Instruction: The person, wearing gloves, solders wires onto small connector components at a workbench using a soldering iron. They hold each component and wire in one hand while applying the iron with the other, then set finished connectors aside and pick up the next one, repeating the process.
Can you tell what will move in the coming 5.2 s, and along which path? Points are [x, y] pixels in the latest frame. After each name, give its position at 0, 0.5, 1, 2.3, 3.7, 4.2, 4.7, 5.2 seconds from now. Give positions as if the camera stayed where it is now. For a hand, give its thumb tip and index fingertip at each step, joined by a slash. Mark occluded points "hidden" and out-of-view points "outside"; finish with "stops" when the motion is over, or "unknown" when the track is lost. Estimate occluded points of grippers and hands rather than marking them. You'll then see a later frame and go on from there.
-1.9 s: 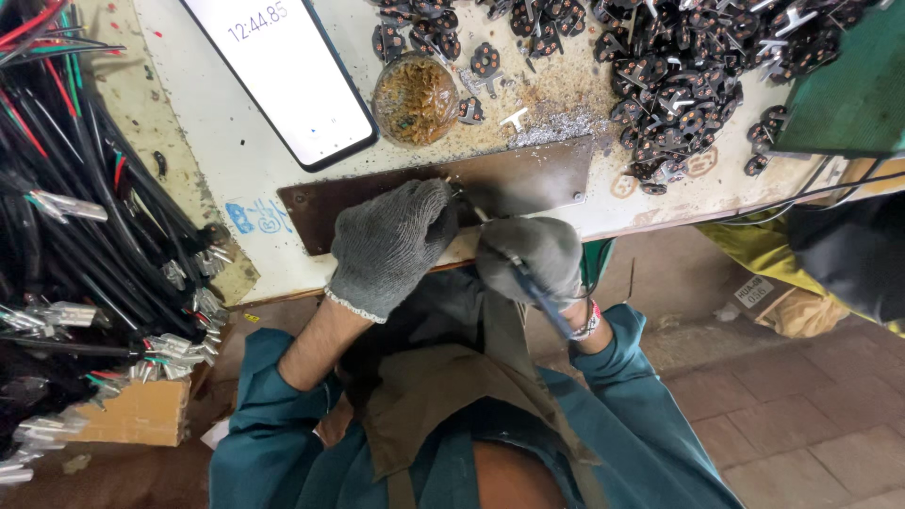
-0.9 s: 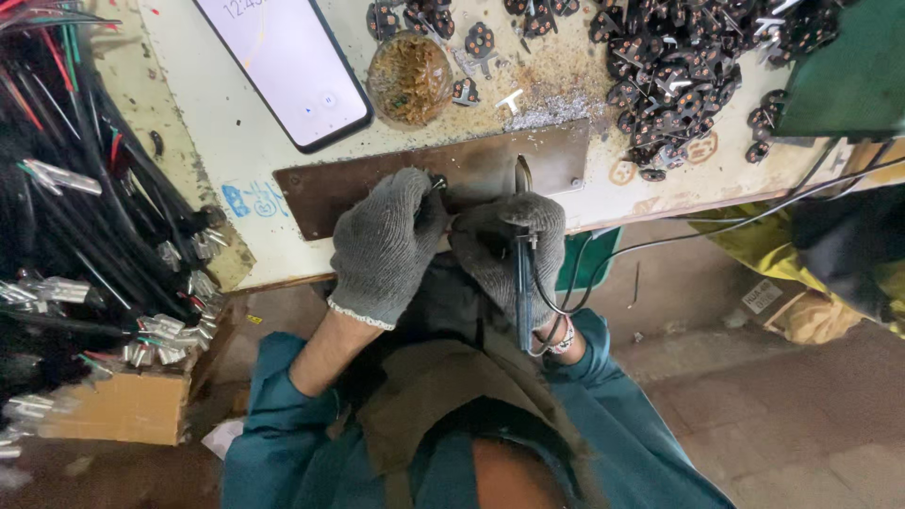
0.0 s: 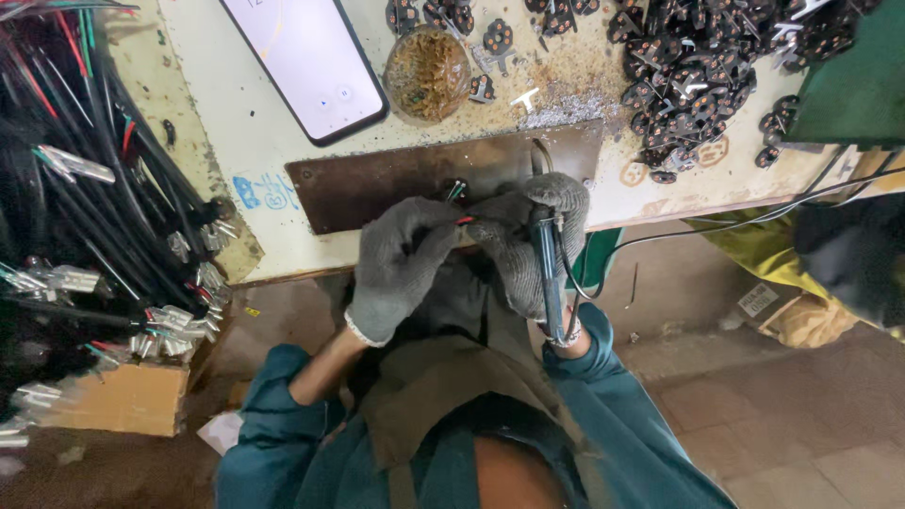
soldering iron with blue handle: [544, 240] [547, 244] [556, 237] [516, 236] [525, 264] [505, 268] [599, 236] [543, 216]
black cable with red and green wires: [450, 215] [450, 208] [374, 131] [455, 201] hidden hidden hidden hidden
small round black connector: [455, 189] [447, 185] [364, 97] [467, 193] [461, 191] [457, 189] [429, 192] [434, 184]
left hand: [454, 228]/[455, 219] [445, 222]/[439, 209] [416, 145]/[403, 135] [452, 208]/[446, 190] [455, 211]/[444, 207] [456, 213]/[445, 201] [427, 210]/[419, 201] [426, 204]/[419, 198]
right hand: [476, 232]/[491, 210] [485, 222]/[514, 206] [501, 205]/[511, 191] [461, 221]/[494, 195] [490, 249]/[491, 234] [484, 258]/[486, 241] [703, 200]/[729, 221] [520, 201]/[524, 180]

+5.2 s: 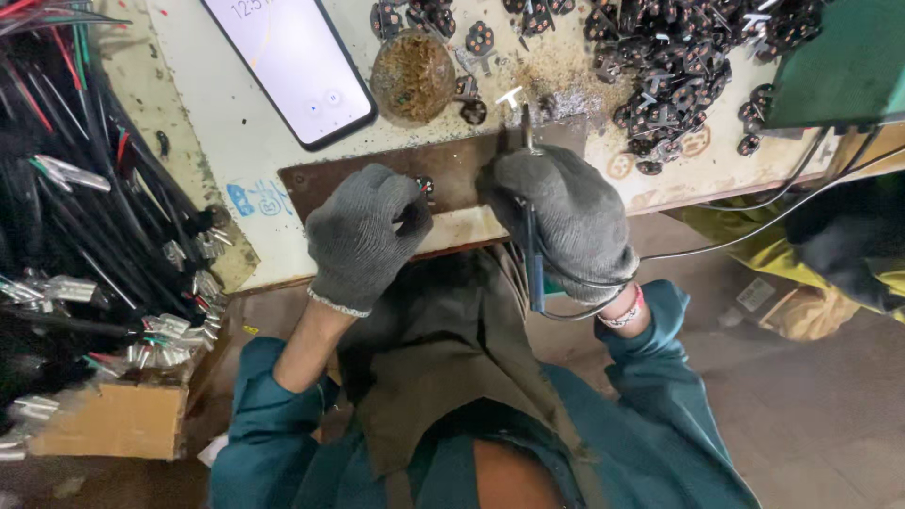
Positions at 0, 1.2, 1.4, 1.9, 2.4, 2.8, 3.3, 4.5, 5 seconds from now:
soldering iron with blue handle: [532, 212] [547, 215] [542, 213] [536, 218] [506, 267] [580, 255] [524, 241] [532, 238] [537, 231]
black cable with red and green wires: hidden hidden hidden [154, 143] [413, 183] [418, 240] [431, 243] [434, 244] [437, 223]
left hand: [418, 206]/[410, 201] [435, 294]/[442, 235] [324, 227]/[287, 190] [179, 179]/[141, 183] [453, 237]/[442, 212] [428, 246]/[423, 243] [434, 252]/[427, 243] [439, 249]/[432, 236] [440, 221]/[432, 213]
right hand: [509, 199]/[511, 177] [506, 194]/[537, 189] [505, 193]/[532, 191] [501, 189]/[529, 186] [481, 224]/[488, 205] [516, 216]/[523, 202] [448, 238]/[451, 226] [461, 247]/[484, 215] [483, 211]/[533, 195]

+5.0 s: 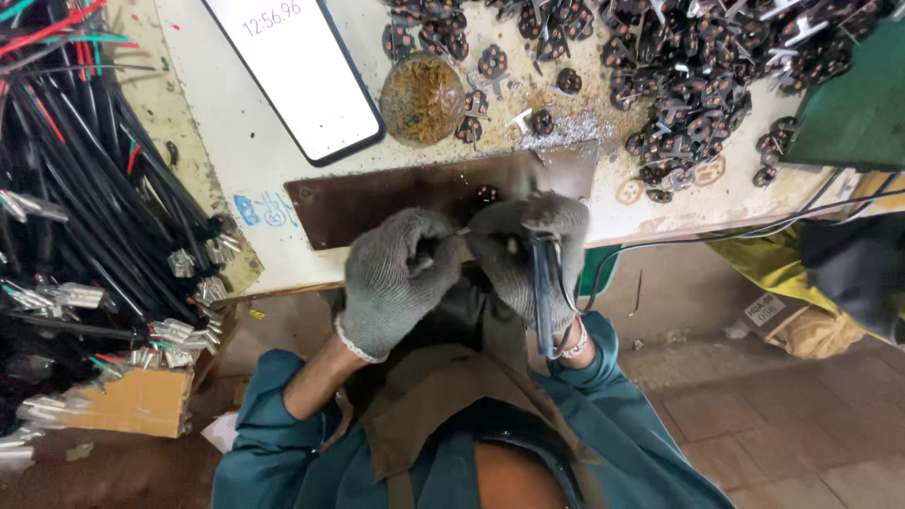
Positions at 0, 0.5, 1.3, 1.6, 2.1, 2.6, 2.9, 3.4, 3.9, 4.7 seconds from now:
soldering iron with blue handle: [542, 254] [548, 247] [530, 275] [513, 282] [532, 269] [515, 275] [512, 277] [616, 266] [475, 279] [535, 263]
black cable with red and green wires: [441, 240] [398, 232] [346, 281] [349, 280] [348, 278] [348, 277] [348, 277] [345, 275] [345, 291] [426, 233]
small round black connector: [486, 195] [486, 195] [463, 195] [463, 194] [467, 194] [464, 193] [464, 194] [464, 195] [464, 192] [448, 206]
left hand: [444, 238]/[437, 230] [421, 209]/[405, 203] [457, 217]/[449, 202] [462, 215]/[451, 203] [463, 212]/[455, 199] [461, 216]/[454, 199] [460, 218]/[450, 202] [460, 216]/[453, 203] [459, 211]/[449, 207] [449, 247]/[450, 231]
right hand: [488, 229]/[540, 220] [492, 221]/[531, 211] [496, 259]/[506, 243] [490, 267]/[495, 252] [500, 248]/[506, 236] [482, 259]/[494, 244] [486, 269]/[488, 249] [563, 249]/[563, 234] [461, 260]/[463, 252] [475, 246]/[484, 246]

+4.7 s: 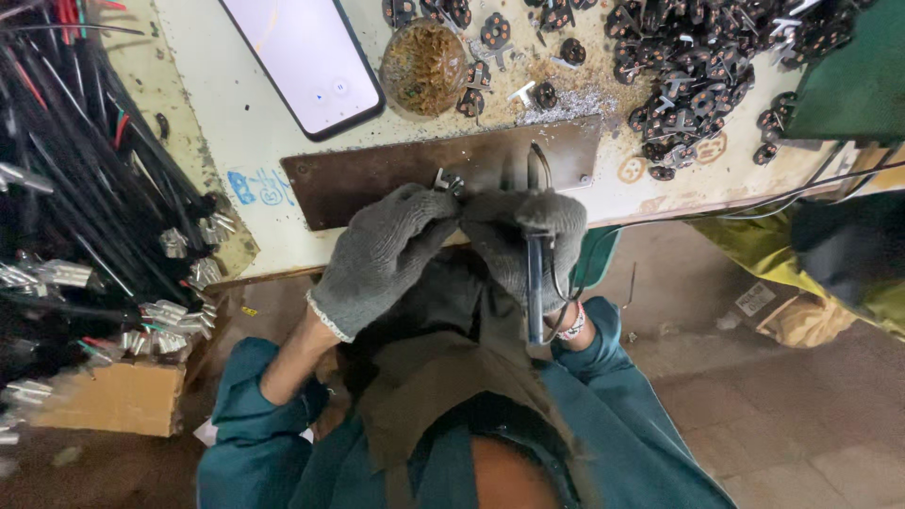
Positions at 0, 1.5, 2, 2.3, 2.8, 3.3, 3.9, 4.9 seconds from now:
soldering iron with blue handle: [534, 245] [512, 239] [520, 234] [526, 231] [527, 263] [524, 266] [532, 257] [566, 236]
black cable with red and green wires: [424, 215] [335, 263] [335, 259] [337, 254] [340, 249] [348, 247] stops
small round black connector: [448, 182] hidden [466, 184] [469, 183] [467, 187] [472, 185] [470, 181] [479, 187]
left hand: [448, 228]/[449, 210] [455, 233]/[445, 218] [453, 203]/[446, 190] [457, 205]/[448, 186] [456, 196]/[451, 180] [465, 193]/[462, 178] stops
right hand: [474, 229]/[483, 228] [474, 229]/[491, 210] [469, 216]/[487, 193] [474, 212]/[493, 189] [499, 250]/[502, 233] [493, 248]/[500, 231] [509, 229]/[509, 226] [517, 232]/[540, 210]

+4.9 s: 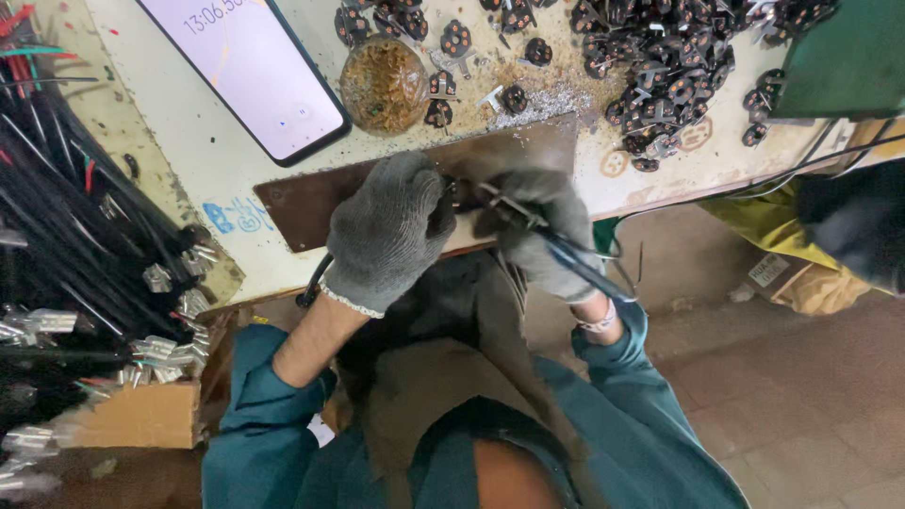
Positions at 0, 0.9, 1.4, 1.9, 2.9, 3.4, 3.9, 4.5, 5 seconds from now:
soldering iron with blue handle: [549, 236] [501, 222] [530, 212] [501, 238] [550, 217] [539, 215] [534, 223] [519, 239] [518, 252]
black cable with red and green wires: [330, 260] [295, 276] [294, 274] [294, 277] hidden hidden hidden hidden hidden
small round black connector: [458, 191] [408, 201] [410, 198] [409, 201] hidden hidden hidden hidden hidden
black cable with red and green wires: hidden hidden hidden hidden hidden [176, 224] [391, 240] [385, 259] [403, 267]
small round black connector: [513, 99] [489, 152] [476, 179] [472, 176] [464, 169] stops
curved black cable with grommet: hidden hidden hidden hidden hidden [116, 127] [170, 159] stops
left hand: [445, 204]/[435, 186] [402, 214]/[388, 204] [406, 214]/[393, 207] [406, 210]/[391, 203] [385, 257]/[377, 217] [177, 182]/[106, 159] [316, 282]/[300, 259] [408, 255]/[408, 246] [411, 258]/[412, 247]
right hand: [499, 235]/[519, 211] [458, 205]/[487, 185] [474, 197]/[506, 173] [482, 218]/[479, 196] [496, 195]/[537, 177] [502, 187]/[529, 178] [502, 204]/[512, 183] [464, 225]/[487, 193] [448, 261]/[486, 222]

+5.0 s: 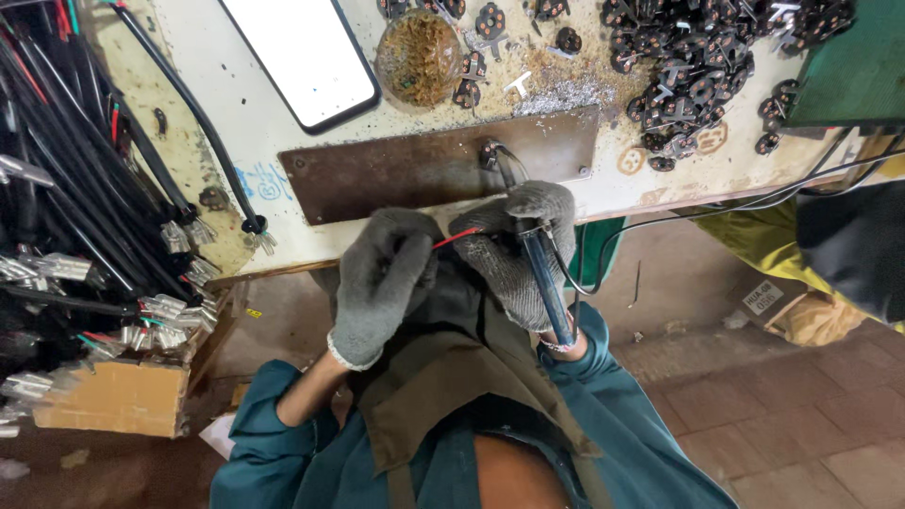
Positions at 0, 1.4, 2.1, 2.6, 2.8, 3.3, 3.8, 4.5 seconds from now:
soldering iron with blue handle: [533, 243] [541, 236] [553, 219] [547, 260] [536, 253] [529, 250] [526, 243] [533, 241]
black cable with red and green wires: [417, 252] [450, 236] [386, 175] [329, 270] [334, 262] [340, 263] [339, 259] [337, 255]
small round black connector: [491, 156] [491, 156] [491, 156] [460, 171] stops
left hand: [426, 244]/[427, 232] [453, 249]/[452, 243] [414, 153]/[394, 147] [447, 197]/[443, 180] [448, 197]/[443, 175] [461, 211]/[450, 186] [457, 196]/[451, 178] [460, 211]/[456, 179]
right hand: [462, 248]/[504, 211] [471, 229]/[526, 203] [496, 194]/[543, 181] [501, 245]/[518, 224] [501, 249]/[510, 235] [501, 224]/[507, 225] [492, 229]/[501, 215] [497, 224]/[500, 230]

